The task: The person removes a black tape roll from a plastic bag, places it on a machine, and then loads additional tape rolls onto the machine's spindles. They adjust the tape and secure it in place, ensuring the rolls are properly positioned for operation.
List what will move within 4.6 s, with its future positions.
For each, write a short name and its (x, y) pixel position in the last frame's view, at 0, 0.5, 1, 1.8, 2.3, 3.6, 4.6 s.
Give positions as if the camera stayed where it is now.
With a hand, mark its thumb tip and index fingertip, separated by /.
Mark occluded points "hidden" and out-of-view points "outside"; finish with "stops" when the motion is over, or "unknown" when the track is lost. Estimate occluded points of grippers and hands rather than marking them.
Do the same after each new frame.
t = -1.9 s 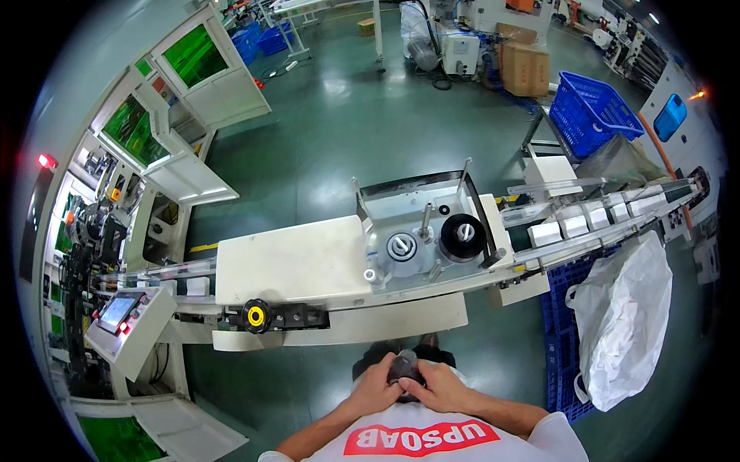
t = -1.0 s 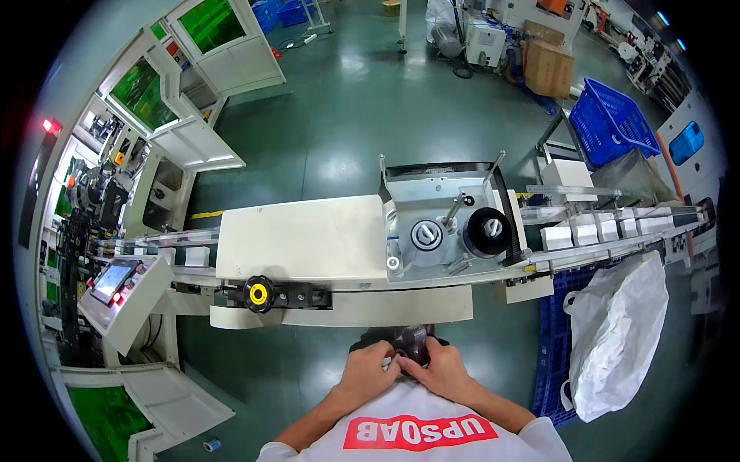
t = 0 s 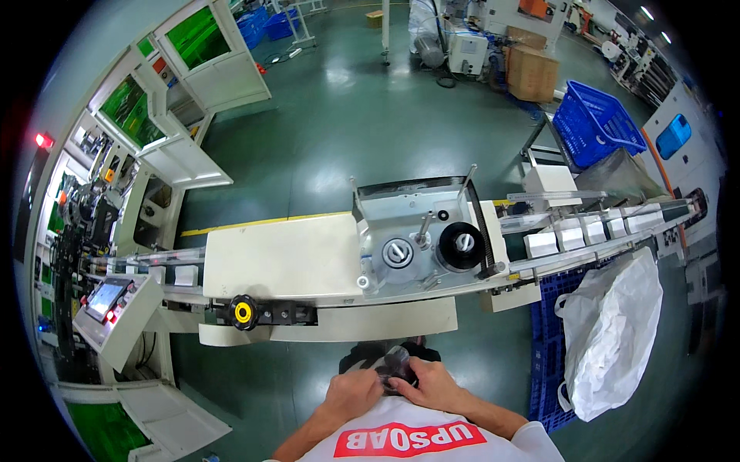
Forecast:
black tape roll with white core: (398, 368) (397, 379) (396, 356) (403, 362) (407, 358) (387, 358) (393, 394)
small dark empty core: hidden (393, 355) (364, 343) (364, 355) (370, 346) (363, 336) (413, 383)
clear plastic bag: (393, 364) (393, 370) (381, 354) (360, 358) (362, 350) (371, 351) (387, 391)
left hand: (378, 381)/(369, 383) (374, 380)/(367, 380) (369, 372)/(363, 371) (334, 359)/(329, 362) (325, 336)/(323, 343) (367, 345)/(378, 339) (390, 367)/(389, 361)
right hand: (391, 382)/(407, 371) (397, 384)/(411, 373) (390, 373)/(396, 328) (401, 381)/(397, 333) (405, 378)/(399, 329) (385, 377)/(384, 326) (408, 402)/(404, 378)

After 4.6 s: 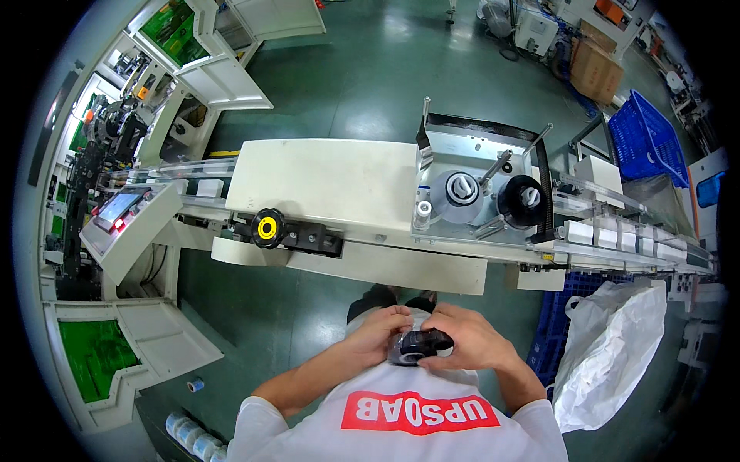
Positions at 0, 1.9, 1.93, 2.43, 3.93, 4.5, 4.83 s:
black tape roll with white core: (409, 349) (366, 259) (367, 259) (361, 266) (342, 193) stops
small dark empty core: (437, 341) (398, 272) (398, 272) (398, 279) (372, 201) stops
clear plastic bag: (404, 344) (352, 305) (350, 306) (341, 303) (358, 267) (398, 280) (416, 280)
left hand: (411, 318)/(411, 312) (348, 296)/(352, 289) (346, 293)/(350, 288) (354, 273)/(362, 260) (344, 265)/(346, 247) (382, 284)/(381, 266) (406, 288)/(411, 276)
right hand: (425, 361)/(428, 333) (408, 239)/(381, 254) (408, 240)/(381, 253) (395, 277)/(392, 251) (372, 281)/(379, 258) (417, 280)/(421, 271) (422, 282)/(426, 269)

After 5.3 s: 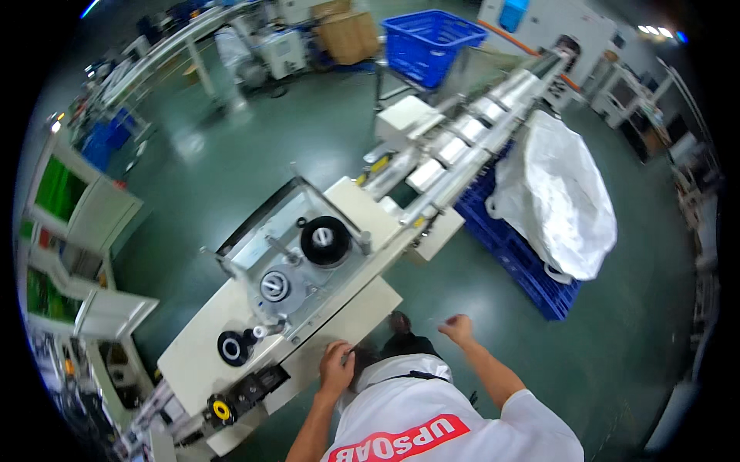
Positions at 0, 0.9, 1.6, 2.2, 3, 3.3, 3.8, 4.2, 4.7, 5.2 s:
used black tape roll: (325, 240) (325, 240) (325, 240) (329, 248) (330, 246) (328, 244) (324, 240) (339, 208) (429, 230) (344, 99)
left hand: (353, 354)/(351, 347) (321, 364)/(308, 363) (366, 314)/(355, 310) (363, 292)/(346, 282) (355, 283)/(353, 279) (355, 287)/(356, 280) (363, 286)/(362, 282) (353, 284)/(352, 268) (353, 288)/(350, 272) (360, 287)/(349, 274)
right hand: (441, 328)/(445, 325) (395, 265)/(396, 246) (361, 273)/(344, 215) (349, 268)/(318, 233) (346, 270)/(319, 232) (345, 268)/(314, 232) (341, 265)/(312, 223) (356, 249)/(318, 195) (443, 257)/(403, 213) (346, 127)/(319, 75)

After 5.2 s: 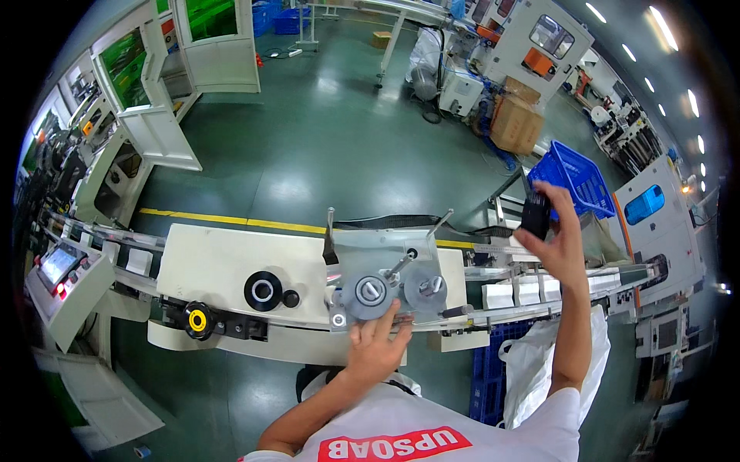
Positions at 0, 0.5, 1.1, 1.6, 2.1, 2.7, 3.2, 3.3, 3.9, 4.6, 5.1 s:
used black tape roll: (535, 217) (418, 115) (172, 283) (243, 374) (375, 356) (379, 351) (379, 356) (368, 367) (321, 379) (351, 355) (349, 354)
nearly empty tape core: (370, 290) (370, 290) (370, 290) (370, 290) (372, 290) (373, 290) (391, 317) (408, 372) (387, 362) (371, 348) (372, 348)
left hand: (404, 337)/(408, 322) (374, 373)/(375, 370) (133, 307)/(178, 162) (284, 390)/(259, 347) (392, 368)/(393, 330) (392, 357)/(386, 320) (390, 365)/(386, 330) (385, 377)/(378, 346) (334, 386)/(322, 360) (355, 370)/(350, 336) (320, 371)/(329, 363)
right hand: (518, 235)/(536, 186) (410, 154)/(398, 73) (235, 285)/(134, 229) (380, 312)/(359, 282) (383, 304)/(376, 282) (383, 303)/(379, 278) (399, 340)/(388, 299) (413, 395)/(403, 355) (381, 371)/(386, 355) (368, 359)/(370, 337) (375, 366)/(374, 338)

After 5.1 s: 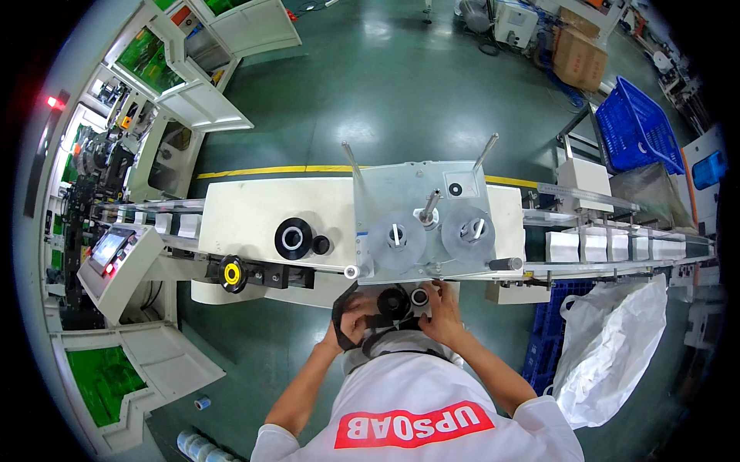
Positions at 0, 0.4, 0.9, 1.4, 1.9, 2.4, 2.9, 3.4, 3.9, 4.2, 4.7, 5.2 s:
black tape roll with white core: (293, 238) (293, 238) (293, 238) (299, 240) (294, 312) (297, 323) (302, 339) (312, 349) (320, 350) (318, 350) (322, 351) (330, 359)
small dark empty core: (320, 244) (320, 244) (320, 244) (327, 246) (331, 302) (334, 317) (338, 336) (351, 348) (357, 356) (356, 357) hidden hidden
used black tape roll: (393, 303) (394, 302) (391, 304) (377, 302) stops
left hand: (365, 319)/(374, 312) (316, 320)/(317, 320) (300, 286)/(285, 270) (314, 260)/(289, 217) (326, 320)/(278, 282) (305, 336)/(284, 300) (312, 349)/(292, 320) (326, 362)/(318, 332) (349, 365)/(332, 340) (348, 365)/(329, 339) (347, 363)/(329, 337) (352, 371)/(337, 346)
right hand: (424, 316)/(425, 285) (415, 318)/(408, 294) (406, 320)/(401, 311) (344, 318)/(338, 304) (320, 321)/(325, 300) (331, 340)/(331, 303) (345, 346)/(328, 324) (353, 352)/(346, 335) (357, 359)/(367, 351) (358, 359)/(382, 352) (355, 359)/(355, 349) (360, 372)/(363, 366)

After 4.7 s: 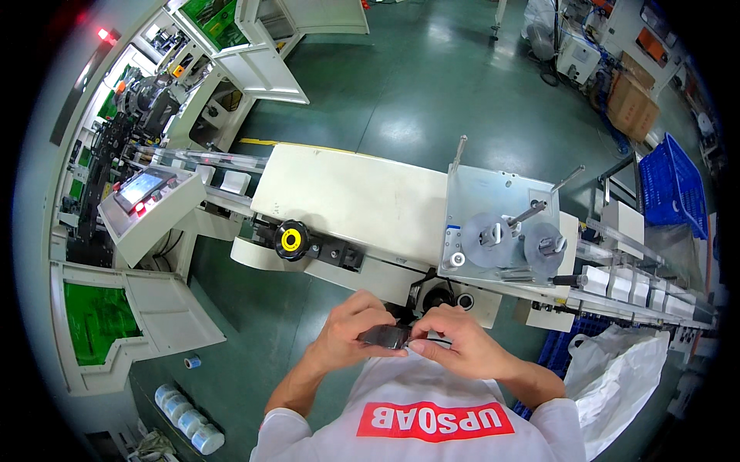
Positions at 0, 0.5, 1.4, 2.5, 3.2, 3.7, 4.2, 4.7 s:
black tape roll with white core: (385, 337) (391, 347) (397, 344) (401, 343) (420, 353) (421, 358) (421, 357) (427, 358)
left hand: (401, 353)/(393, 324) (405, 362)/(398, 334) (413, 358)/(401, 337) (414, 361)/(401, 328) (426, 361)/(417, 333) (422, 368)/(422, 338) stops
right hand: (416, 349)/(417, 340) (418, 363)/(421, 358) (417, 355)/(421, 353) (420, 354)/(423, 356) (435, 355)/(435, 364) (435, 365)/(440, 363) stops

